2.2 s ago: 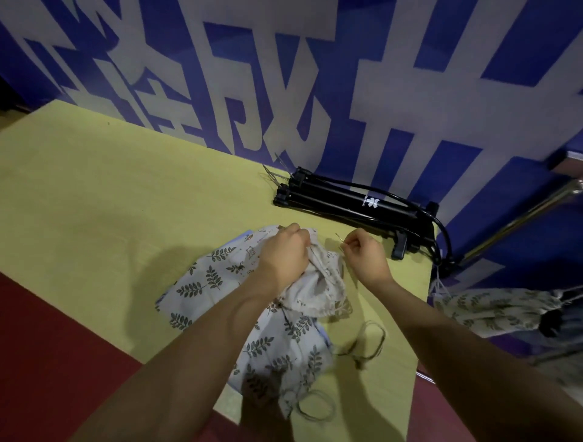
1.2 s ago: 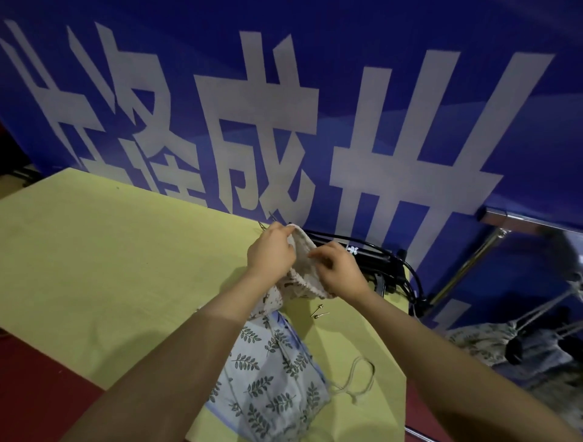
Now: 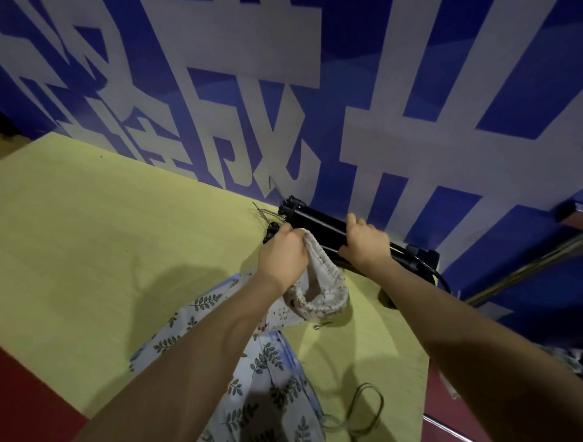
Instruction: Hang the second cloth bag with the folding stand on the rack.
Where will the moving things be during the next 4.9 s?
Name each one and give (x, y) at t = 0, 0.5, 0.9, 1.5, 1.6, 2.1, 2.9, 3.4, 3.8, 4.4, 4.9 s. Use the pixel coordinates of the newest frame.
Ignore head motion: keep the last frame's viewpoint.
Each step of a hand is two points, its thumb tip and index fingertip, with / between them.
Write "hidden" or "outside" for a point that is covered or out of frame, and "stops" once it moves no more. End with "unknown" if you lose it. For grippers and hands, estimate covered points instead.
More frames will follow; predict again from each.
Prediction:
cream drawstring bag with small print: (310, 290) (303, 306) (292, 327) (290, 318) (287, 317) (274, 315) (267, 322) (281, 318) (290, 322) (282, 312) (284, 303)
black pump-like folding stand: (351, 241) (377, 242) (387, 289) (375, 301) (373, 306) (375, 326) (386, 325) (399, 299) (400, 257) (344, 182) (292, 163)
left hand: (295, 240)/(301, 231) (278, 242)/(255, 195) (275, 259)/(296, 190) (272, 252)/(290, 240) (268, 245)/(275, 235) (255, 238)/(267, 239) (258, 237)/(266, 240) (275, 262)/(299, 245) (302, 277)/(297, 241) (296, 252)/(274, 241) (282, 254)/(267, 248)
right hand: (342, 245)/(350, 222) (359, 253)/(366, 223) (362, 300)/(364, 257) (336, 309)/(331, 239) (344, 317)/(332, 251) (343, 337)/(317, 275) (351, 317)/(322, 273) (360, 283)/(351, 255) (349, 269)/(346, 263) (281, 307)/(300, 298) (346, 230)/(332, 230)

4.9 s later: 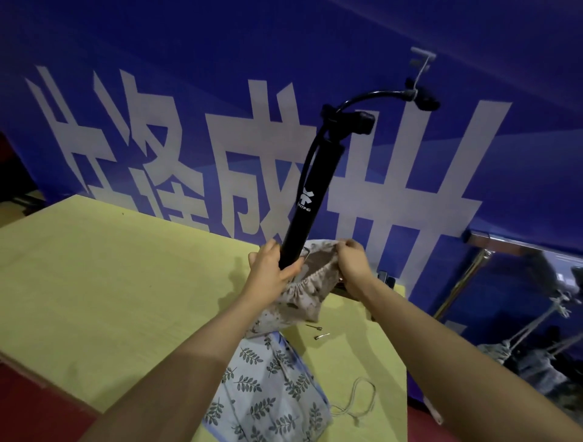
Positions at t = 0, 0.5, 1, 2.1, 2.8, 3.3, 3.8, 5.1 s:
cream drawstring bag with small print: (301, 293) (304, 289) (307, 284) (278, 316) (285, 307) (289, 307) (298, 305) (285, 320)
black pump-like folding stand: (307, 200) (324, 213) (328, 226) (280, 265) (300, 245) (301, 232) (301, 225) (296, 222)
left hand: (302, 254)/(289, 255) (305, 255)/(293, 251) (292, 259)/(290, 233) (262, 232)/(278, 216) (296, 229)/(308, 203) (317, 230)/(307, 222) (312, 238)/(312, 236) (320, 243)/(311, 248)
right hand: (338, 244)/(329, 246) (325, 228)/(310, 221) (321, 221)/(323, 216) (288, 275)/(287, 263) (339, 222)/(336, 216) (346, 206)/(330, 215) (339, 252)/(340, 253) (327, 151)/(332, 150)

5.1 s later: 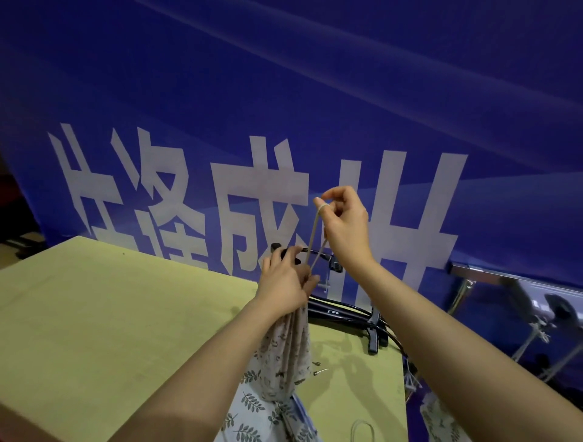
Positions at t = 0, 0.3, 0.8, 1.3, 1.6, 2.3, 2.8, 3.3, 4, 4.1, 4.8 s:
cream drawstring bag with small print: (285, 348) (287, 349) (309, 334) (390, 360) (516, 433) outside outside outside outside outside outside
black pump-like folding stand: (293, 257) (295, 258) (322, 210) (469, 226) outside outside outside outside outside outside outside
left hand: (315, 275)/(307, 280) (315, 274)/(310, 281) (329, 229)/(335, 238) (466, 250)/(456, 264) outside outside outside outside outside outside outside
right hand: (318, 196)/(322, 195) (321, 200)/(324, 197) (358, 137)/(362, 141) (549, 150)/(545, 200) outside outside outside outside outside outside outside

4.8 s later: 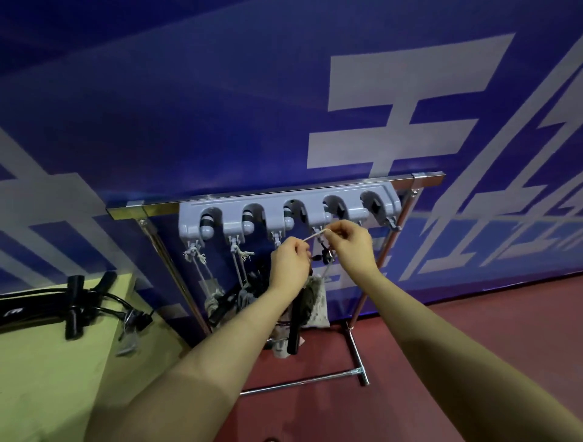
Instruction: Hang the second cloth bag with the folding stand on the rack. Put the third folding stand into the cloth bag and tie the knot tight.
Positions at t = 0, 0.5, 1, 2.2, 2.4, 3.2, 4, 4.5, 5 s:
cream drawstring bag with small print: (312, 305) (327, 310) (328, 298) (328, 298) (328, 298) hidden hidden hidden hidden
left hand: (299, 243)/(309, 251) (302, 263)/(310, 260) (204, 292)/(214, 291) outside outside outside outside outside outside
right hand: (328, 229)/(324, 233) (329, 255)/(326, 253) (242, 291)/(234, 291) outside outside outside outside outside outside

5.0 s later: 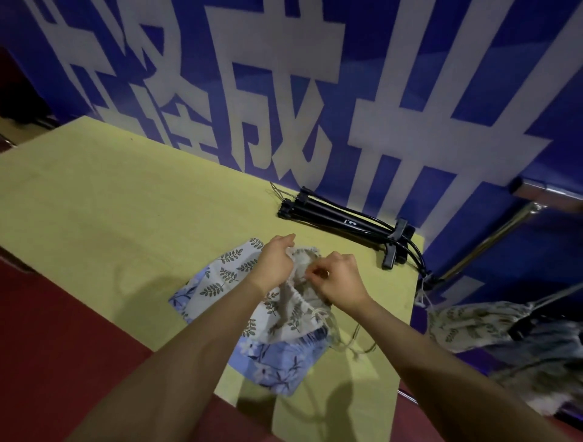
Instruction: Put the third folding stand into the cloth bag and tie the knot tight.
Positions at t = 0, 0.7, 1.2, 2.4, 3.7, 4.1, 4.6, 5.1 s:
white leaf-print drawstring bag: (264, 296) (267, 281) (287, 262) (288, 260) (257, 287) (254, 288) (259, 280) (264, 271)
black pump-like folding stand: (344, 223) (344, 223) (341, 226) (351, 211) (357, 230) (347, 211) (319, 180) (296, 168)
left hand: (279, 257)/(292, 231) (283, 232)/(289, 217) (295, 218)/(304, 213) (287, 212)/(290, 195) (290, 216)/(302, 209) (308, 249)/(298, 225) (292, 215)/(279, 204) (284, 211)/(272, 203)
right hand: (306, 271)/(303, 274) (314, 241)/(305, 228) (339, 224)/(338, 210) (342, 217)/(348, 196) (330, 234)/(323, 218) (333, 226)/(332, 224) (317, 225)/(325, 228) (311, 227)/(312, 237)

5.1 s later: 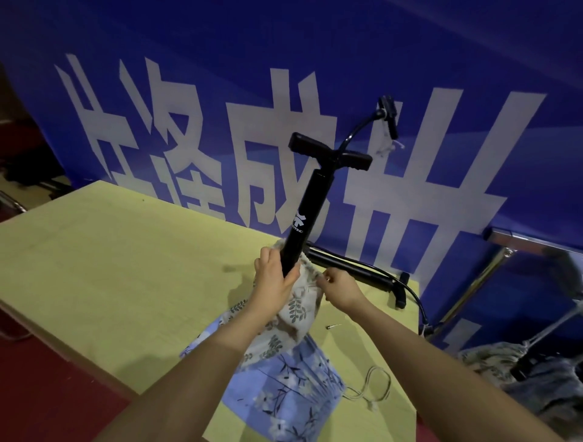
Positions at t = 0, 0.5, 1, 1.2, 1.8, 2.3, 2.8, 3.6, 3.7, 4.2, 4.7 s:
white leaf-print drawstring bag: (287, 314) (297, 303) (297, 319) (290, 324) (292, 314) (295, 313) (299, 312) (299, 309) (309, 300) (504, 375) outside
black pump-like folding stand: (302, 223) (303, 228) (303, 241) (300, 251) (292, 245) (307, 230) (322, 221) (321, 197) (338, 184) (567, 220) outside
left hand: (297, 262)/(284, 255) (296, 266)/(287, 258) (285, 242)/(272, 217) (291, 240)/(273, 204) (295, 225)/(279, 214) (298, 223)/(309, 201) (320, 231)/(327, 214) (316, 215)/(322, 206) (336, 196)/(337, 194) (582, 226)/(555, 229) outside
right hand: (319, 275)/(320, 284) (313, 239)/(299, 220) (291, 258)/(295, 248) (289, 273)/(294, 269) (322, 262)/(319, 244) (336, 199)/(330, 208) (341, 125)/(338, 145) (388, 51)/(376, 77) (439, 2)/(417, 40) outside outside

